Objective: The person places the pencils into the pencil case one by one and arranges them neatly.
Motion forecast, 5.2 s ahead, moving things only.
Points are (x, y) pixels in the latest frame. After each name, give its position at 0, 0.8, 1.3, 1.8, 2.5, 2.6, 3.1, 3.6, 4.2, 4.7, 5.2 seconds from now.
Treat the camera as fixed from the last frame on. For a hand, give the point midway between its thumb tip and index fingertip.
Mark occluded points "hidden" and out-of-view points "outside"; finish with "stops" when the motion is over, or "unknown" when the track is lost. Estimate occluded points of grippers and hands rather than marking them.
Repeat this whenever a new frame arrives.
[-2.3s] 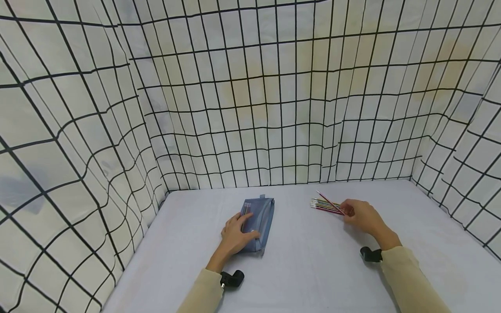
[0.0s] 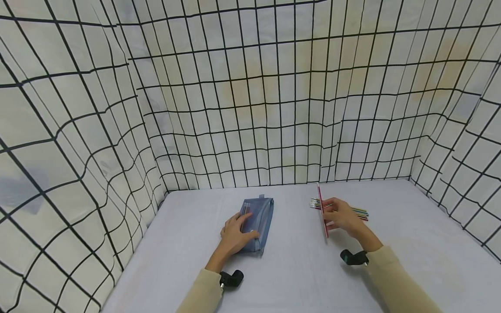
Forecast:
red pencil: (323, 213) (308, 219) (296, 225) (281, 228) (271, 228) (269, 227) (266, 227) hidden hidden hidden hidden
right hand: (312, 210) (298, 216) (285, 221) (270, 225) (260, 223) (259, 222) (255, 221) (254, 223) (274, 222) (300, 212) (320, 204)

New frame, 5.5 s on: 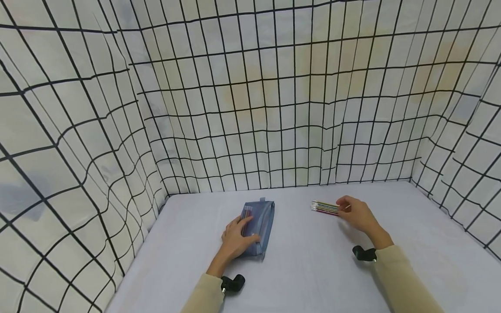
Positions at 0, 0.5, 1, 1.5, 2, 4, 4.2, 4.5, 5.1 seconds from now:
red pencil: (341, 216) (341, 216) (341, 216) (341, 220) (340, 221) (330, 212) (330, 213) (327, 214) (320, 217)
right hand: (327, 208) (328, 213) (330, 214) (330, 218) (328, 218) (318, 207) (318, 207) (315, 206) (309, 208)

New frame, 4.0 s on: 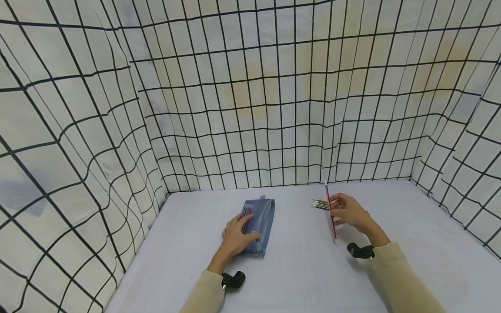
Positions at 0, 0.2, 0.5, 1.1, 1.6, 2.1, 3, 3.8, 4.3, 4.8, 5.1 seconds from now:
red pencil: (330, 210) (330, 211) (327, 212) (320, 215) (307, 221) (292, 225) (276, 228) (268, 229) (266, 229) hidden hidden
right hand: (318, 205) (318, 205) (315, 204) (309, 206) (297, 211) (282, 216) (265, 221) (257, 220) (256, 218) (257, 220) (265, 219)

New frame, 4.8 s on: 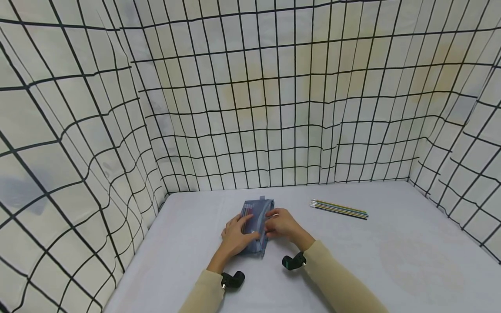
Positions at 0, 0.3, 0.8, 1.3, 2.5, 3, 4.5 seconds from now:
black pencil: (340, 213) (340, 213) (340, 213) (340, 213) (340, 213) (339, 217) (333, 235)
right hand: (256, 220) (264, 219) (286, 215) (306, 210) (322, 211) (324, 214) (318, 233)

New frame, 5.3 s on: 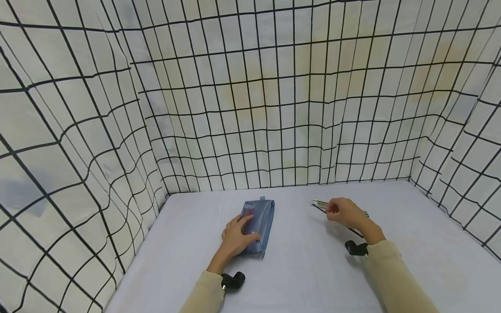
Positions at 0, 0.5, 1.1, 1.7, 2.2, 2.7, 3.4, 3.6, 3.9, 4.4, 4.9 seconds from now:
black pencil: (338, 220) (333, 215) (329, 216) (321, 219) (310, 223) (290, 227) (273, 230) (271, 229) (267, 229) hidden hidden
right hand: (318, 215) (317, 202) (317, 202) (309, 205) (298, 210) (280, 212) (263, 216) (261, 215) (259, 214) (257, 216) (266, 215)

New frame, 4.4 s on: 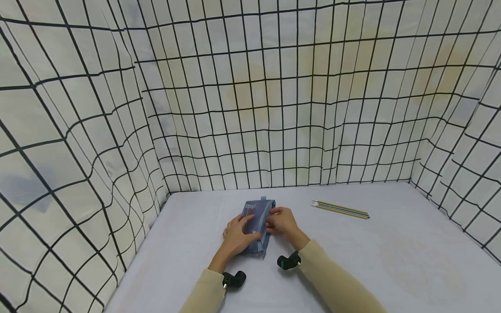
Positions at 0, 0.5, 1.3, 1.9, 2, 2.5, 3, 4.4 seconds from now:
right hand: (259, 215) (267, 215) (312, 205) (320, 208) (321, 208) (326, 210) (327, 212) (325, 205)

